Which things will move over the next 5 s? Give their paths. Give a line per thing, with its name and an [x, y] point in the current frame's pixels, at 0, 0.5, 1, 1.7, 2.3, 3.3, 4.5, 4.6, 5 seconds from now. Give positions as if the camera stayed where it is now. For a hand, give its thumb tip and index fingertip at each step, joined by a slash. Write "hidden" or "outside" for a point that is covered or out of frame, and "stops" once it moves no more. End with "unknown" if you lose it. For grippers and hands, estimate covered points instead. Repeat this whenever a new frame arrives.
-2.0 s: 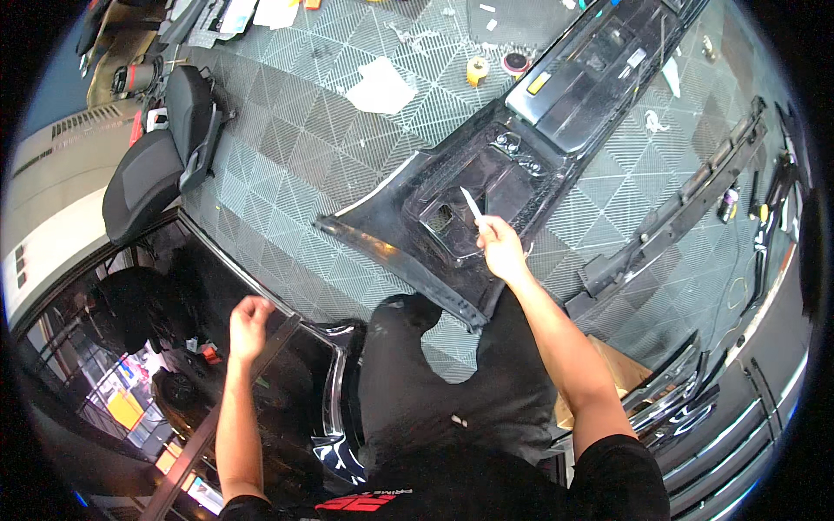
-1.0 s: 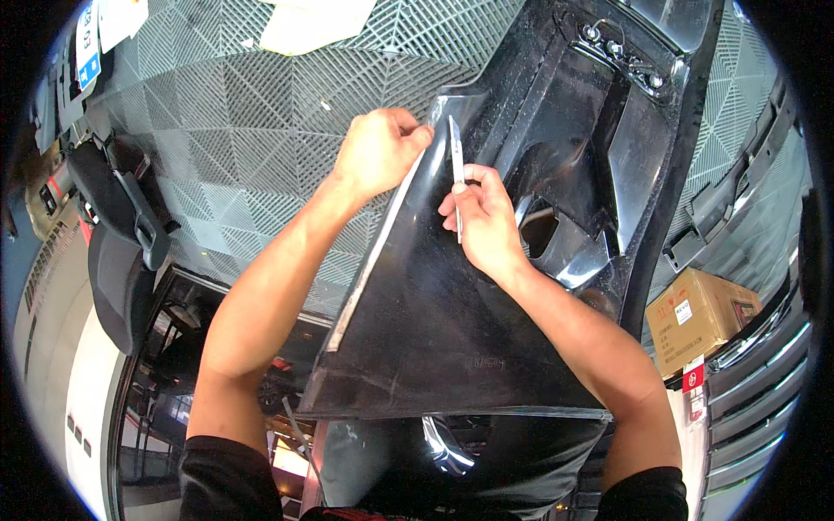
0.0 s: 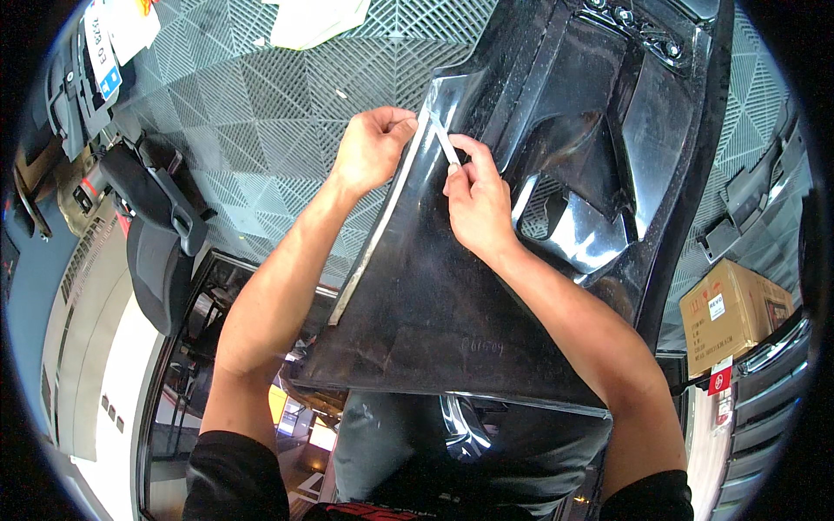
left hand: [412, 122]/[413, 126] [401, 130]/[419, 120] [406, 136]/[425, 123] [454, 107]/[415, 130] [420, 114]/[397, 118] [413, 119]/[403, 132] [409, 116]/[409, 131] stops
right hand: [452, 169]/[453, 146] [454, 168]/[451, 145] [457, 172]/[454, 148] [456, 179]/[458, 155] [465, 184]/[466, 162] [450, 178]/[450, 142] [449, 188]/[450, 145] [451, 192]/[450, 148] [460, 174]/[457, 136]

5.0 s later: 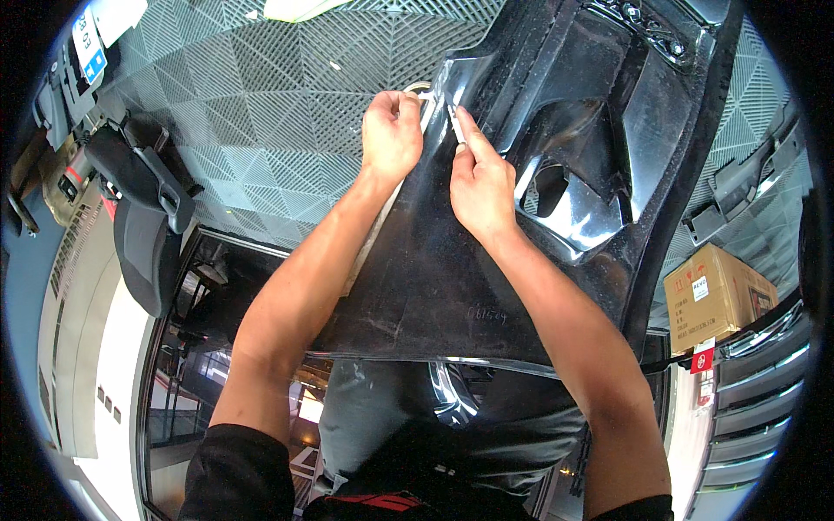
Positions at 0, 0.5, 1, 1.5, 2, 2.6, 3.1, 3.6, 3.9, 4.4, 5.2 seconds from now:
slim silver utility knife: [457, 132] [455, 130] [456, 129] [452, 131] [448, 138] [446, 145] [445, 154] [440, 169] [438, 177] [432, 193] [451, 126]
long white adhesive tape strip: [391, 202] [393, 201] [394, 202] [391, 203] [391, 200] [392, 194] [395, 189] [398, 184] [398, 186] [397, 181] [391, 190]
left hand: [411, 91]/[412, 105] [412, 91]/[415, 103] [412, 90]/[413, 103] [411, 92]/[415, 102] [405, 92]/[411, 103] [400, 92]/[412, 102] [406, 91]/[411, 95] [408, 88]/[415, 94] [408, 85]/[417, 95] [415, 79]/[416, 87] [421, 90]/[415, 100]
right hand: [463, 149]/[461, 112] [461, 150]/[458, 114] [460, 149]/[457, 113] [459, 148]/[454, 112] [455, 159]/[449, 119] [455, 164]/[447, 124] [450, 187]/[447, 139] [451, 195]/[441, 151] [451, 205]/[439, 163] [452, 218]/[432, 181] [456, 148]/[455, 112]

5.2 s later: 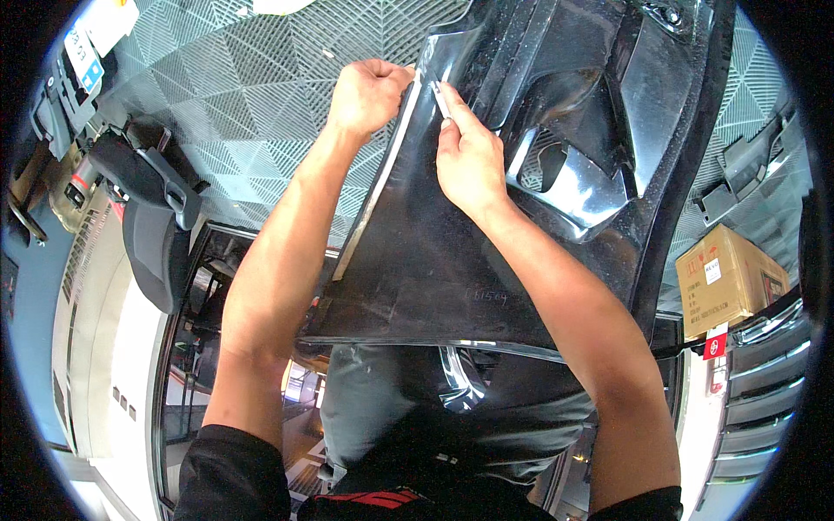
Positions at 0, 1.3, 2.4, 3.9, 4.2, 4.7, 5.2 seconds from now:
slim silver utility knife: [442, 104] [437, 111] [437, 121] [436, 123] [433, 130] [438, 132] [474, 118]
left hand: [410, 70]/[406, 80] [404, 77]/[405, 87] [400, 74]/[403, 83] [396, 76]/[402, 81] [388, 71]/[395, 81] [435, 84]/[398, 79] [411, 88]/[393, 92]
right hand: [448, 125]/[445, 89] [444, 137]/[442, 97] [446, 144]/[443, 101] [442, 157]/[442, 110] [442, 164]/[440, 118] [444, 152]/[441, 120] [473, 142]/[475, 126]

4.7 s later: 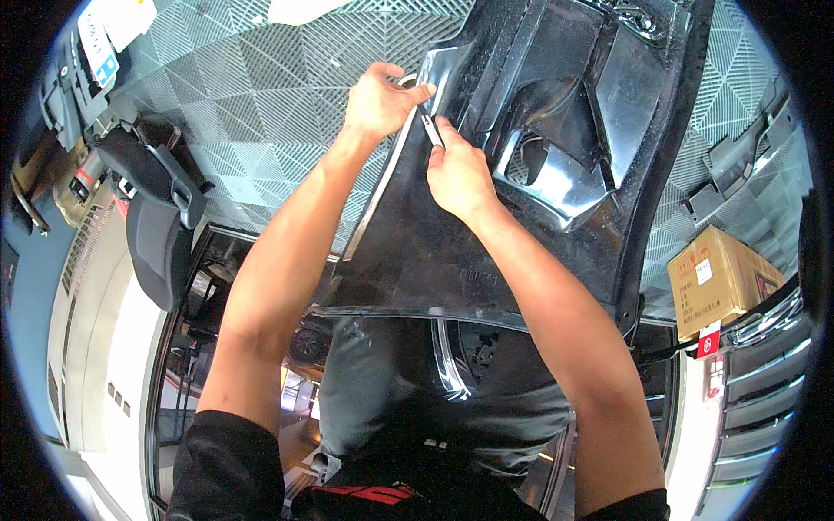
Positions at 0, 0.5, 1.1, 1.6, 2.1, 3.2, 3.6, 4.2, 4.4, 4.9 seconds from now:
slim silver utility knife: [433, 133] [464, 120] [430, 121] [428, 121] [423, 121] [419, 139] [417, 142] [414, 160] [426, 154] [423, 130]
left hand: [430, 91]/[398, 86] [409, 95]/[394, 98] [409, 94]/[402, 104] [406, 94]/[399, 102] [403, 91]/[398, 100] [391, 85]/[395, 99] [388, 83]/[393, 97] [385, 80]/[384, 90] stops
right hand: [437, 150]/[435, 123] [463, 142]/[465, 128] [432, 135]/[434, 109] [430, 136]/[432, 105] [422, 145]/[427, 109] [421, 158]/[421, 127] [419, 164]/[419, 134] [417, 180]/[416, 150] [433, 168]/[428, 137] [425, 145]/[427, 116]

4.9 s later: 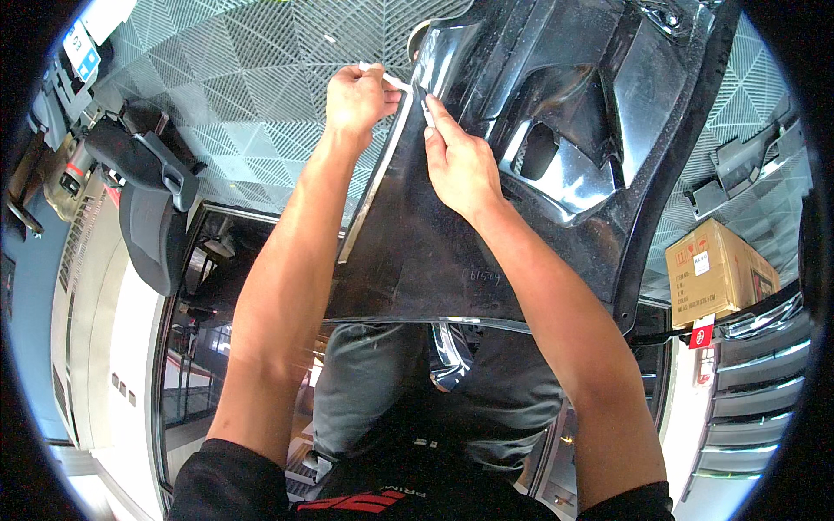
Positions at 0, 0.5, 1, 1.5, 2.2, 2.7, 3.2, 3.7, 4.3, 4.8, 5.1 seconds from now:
slim silver utility knife: [427, 116] [427, 115] [425, 113] [422, 121] [423, 129] [482, 110] [425, 115] [423, 116] [423, 116] [421, 121] [419, 124]
left hand: [380, 63]/[384, 75] [381, 63]/[382, 75] [382, 64]/[380, 76] [380, 67]/[383, 78] [410, 68]/[392, 70] [429, 93]/[395, 87] [402, 87]/[391, 102] [402, 86]/[392, 100] [398, 86]/[391, 99] stops
right hand: [429, 133]/[431, 100] [427, 134]/[426, 100] [426, 137]/[429, 101] [420, 156]/[427, 111] [427, 149]/[428, 118] [478, 120]/[484, 98] [426, 132]/[429, 99] [423, 137]/[426, 101] [423, 139]/[427, 104] [420, 154]/[426, 112] [420, 156]/[427, 116]

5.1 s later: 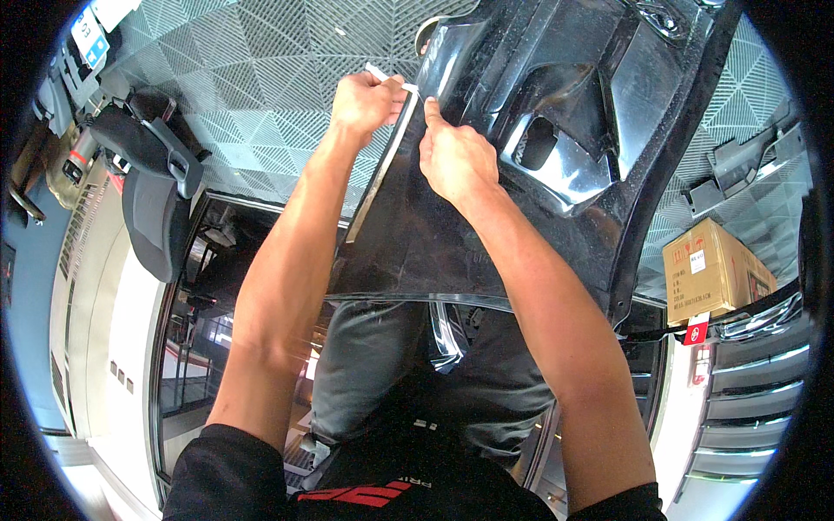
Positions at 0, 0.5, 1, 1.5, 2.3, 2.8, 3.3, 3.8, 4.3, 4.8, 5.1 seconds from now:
left hand: [404, 76]/[399, 88] [403, 77]/[398, 88] [407, 75]/[397, 86] [402, 73]/[398, 82] [400, 72]/[398, 84] [400, 71]/[397, 83] [397, 72]/[398, 83] [394, 72]/[392, 81] [388, 72]/[388, 82] stops
right hand: [427, 144]/[434, 107] [440, 126]/[442, 100] [432, 122]/[433, 96] [429, 133]/[432, 105] [434, 122]/[434, 95] [430, 126]/[431, 97] [429, 133]/[431, 104] [431, 141]/[429, 115] [429, 123]/[429, 96] [435, 128]/[432, 101] [432, 130]/[428, 103]

